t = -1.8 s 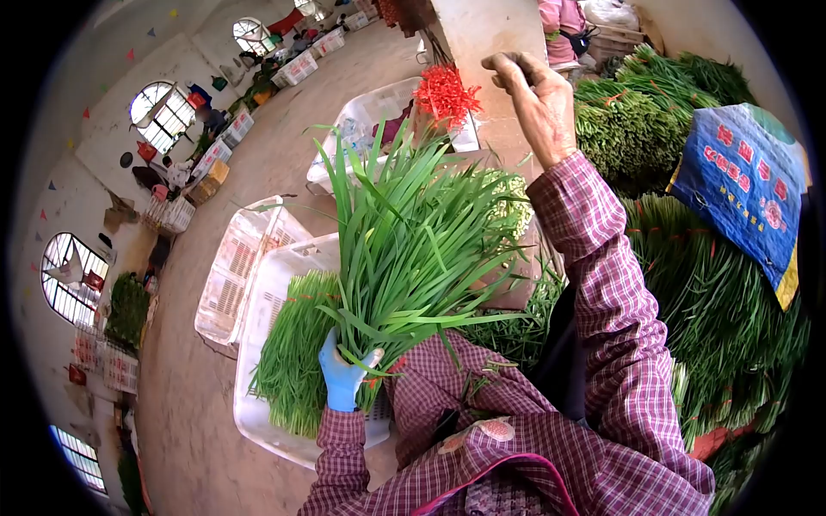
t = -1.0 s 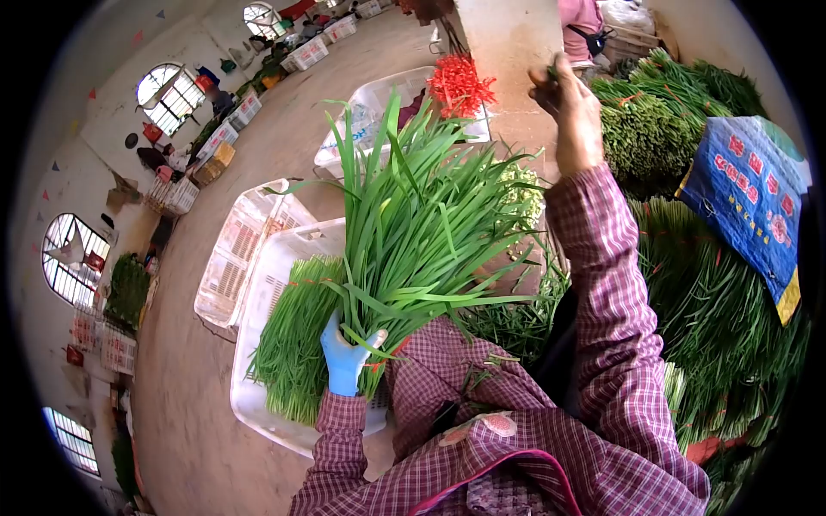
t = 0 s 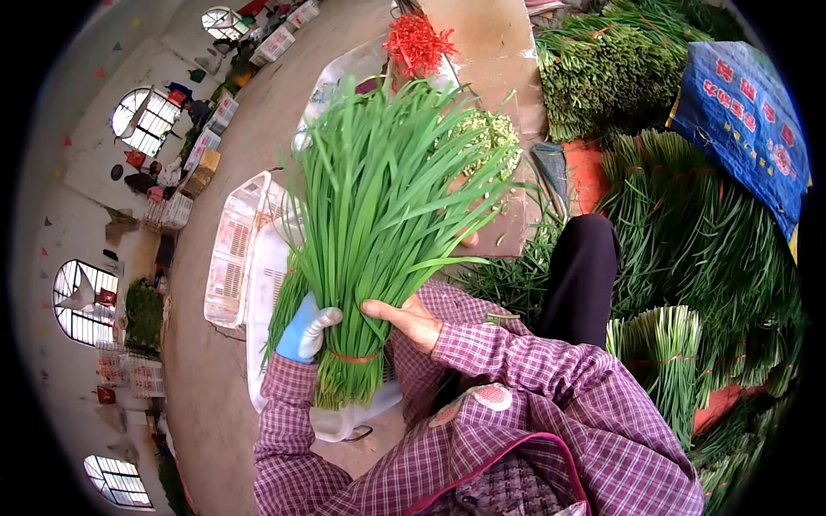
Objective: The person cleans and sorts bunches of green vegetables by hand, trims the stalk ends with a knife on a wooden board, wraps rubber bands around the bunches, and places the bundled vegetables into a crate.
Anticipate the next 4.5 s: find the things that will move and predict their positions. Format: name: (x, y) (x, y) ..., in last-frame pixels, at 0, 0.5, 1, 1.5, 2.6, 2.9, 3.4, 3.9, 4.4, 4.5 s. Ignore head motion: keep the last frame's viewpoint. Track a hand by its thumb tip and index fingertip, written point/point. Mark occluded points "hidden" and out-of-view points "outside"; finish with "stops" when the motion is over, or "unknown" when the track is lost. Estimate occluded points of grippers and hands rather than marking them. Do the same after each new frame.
bunch of green chives tied with a red band: (368, 239) (365, 250) (360, 294) (363, 290) (374, 292) stops
left hand: (336, 315)/(338, 271) (354, 309)/(345, 283) (346, 338)/(339, 324) (360, 337)/(353, 320) (361, 350)/(354, 334) (359, 355)/(354, 339) (359, 355)/(354, 339) (355, 344)/(351, 328) (355, 336)/(352, 325) (353, 337)/(351, 328)
right hand: (365, 305)/(356, 284) (374, 288)/(372, 274) (537, 171)/(542, 155) (383, 316)/(388, 301) (387, 317)/(373, 312) (386, 315)/(378, 308) (366, 284)/(372, 272) (371, 278)/(338, 253) (361, 328)/(352, 318) (377, 330)/(379, 314)

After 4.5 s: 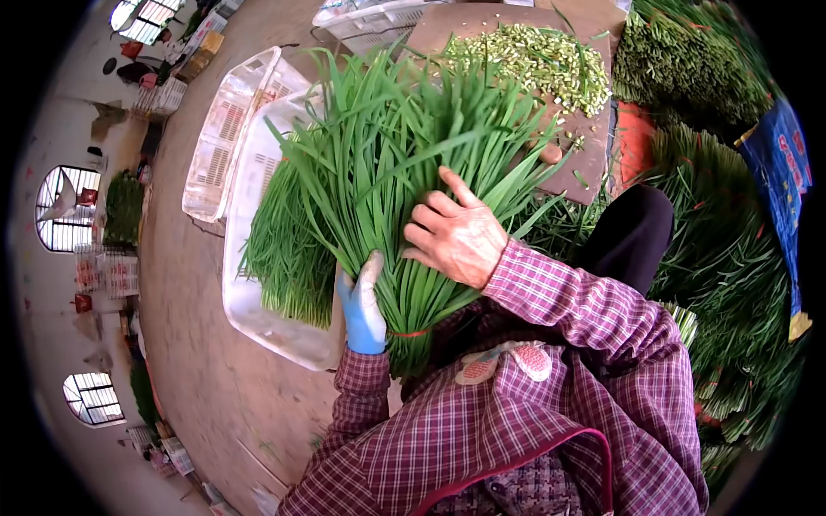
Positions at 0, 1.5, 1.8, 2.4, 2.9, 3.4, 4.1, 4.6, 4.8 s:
bunch of green chives tied with a red band: (400, 206) (415, 221) (421, 221) (424, 218) (423, 219) (423, 219) (418, 209) (398, 191) (402, 182)
left hand: (372, 258)/(366, 243) (389, 269)/(363, 246) (391, 269)/(367, 246) (388, 269)/(367, 248) (383, 265)/(365, 246) (385, 265)/(369, 245) (383, 271)/(362, 251) (372, 263)/(345, 244) (376, 264)/(347, 240)
right hand: (409, 257)/(418, 236) (478, 243)/(482, 228) (505, 225)/(510, 202) (488, 221)/(479, 204) (475, 210)/(480, 185) (470, 222)/(474, 197) (537, 155)/(537, 153) (518, 94)/(535, 57) (490, 114)/(503, 87)

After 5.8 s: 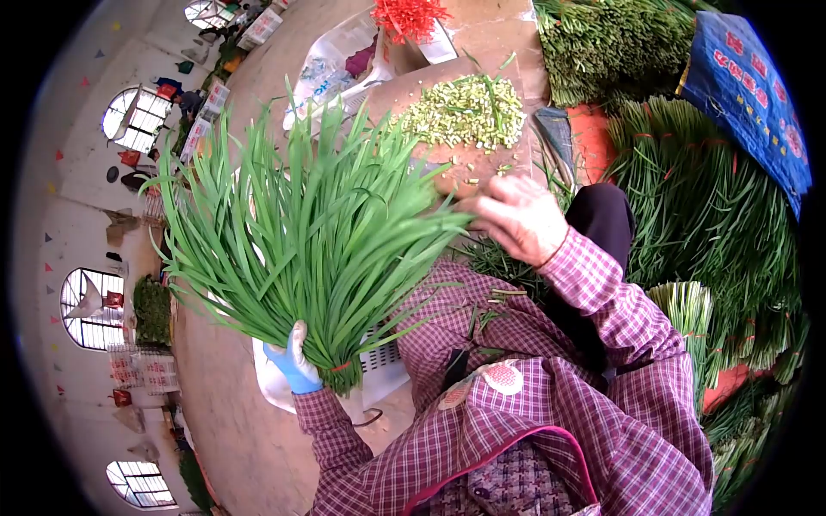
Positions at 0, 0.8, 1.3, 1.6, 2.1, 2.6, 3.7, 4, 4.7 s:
bunch of green chives tied with a red band: (316, 255) (325, 252) (330, 252) (334, 249) (340, 242) (341, 239) (345, 246) (353, 255) (355, 251)
left hand: (297, 327)/(285, 313) (310, 322)/(286, 304) (315, 322)/(295, 305) (321, 320)/(298, 302) (320, 314)/(303, 299) (324, 312)/(305, 297) (324, 322)/(300, 305) stops
right hand: (479, 225)/(465, 208) (418, 155)/(428, 140) (409, 219)/(408, 200) (397, 208)/(403, 193) (515, 64)/(499, 63) (422, 150)/(416, 135) (467, 59)/(456, 41) (363, 81)/(381, 69) (399, 15)/(398, 21)

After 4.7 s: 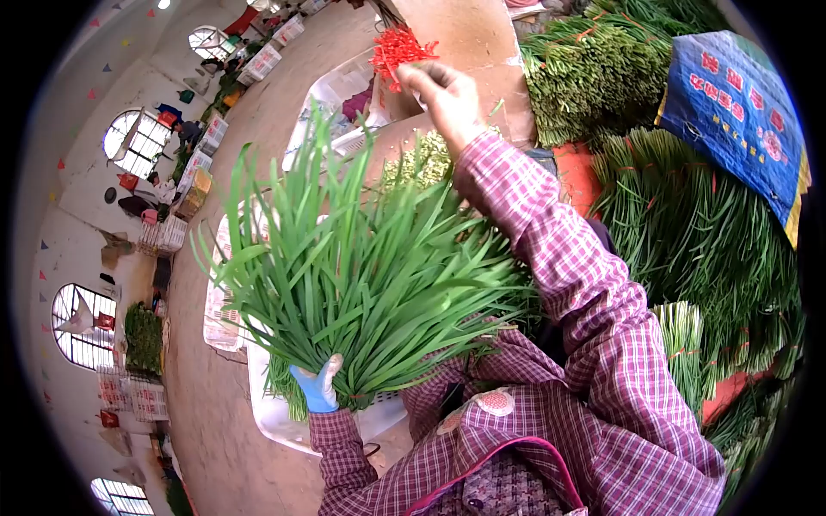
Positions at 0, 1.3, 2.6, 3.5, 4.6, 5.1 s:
bunch of green chives tied with a red band: (355, 290) (328, 250) (305, 266) (398, 264) (352, 263) (339, 294)
left hand: (332, 358)/(307, 341) (306, 328)/(284, 310) (285, 310)/(282, 298) (359, 336)/(395, 307) (326, 284)/(339, 266) (275, 281)/(306, 255)
right hand: (401, 73)/(399, 76) (473, 112)/(473, 124) (506, 166)/(500, 170) (441, 267)/(416, 271) (354, 232)/(380, 193) (350, 292)/(315, 261)

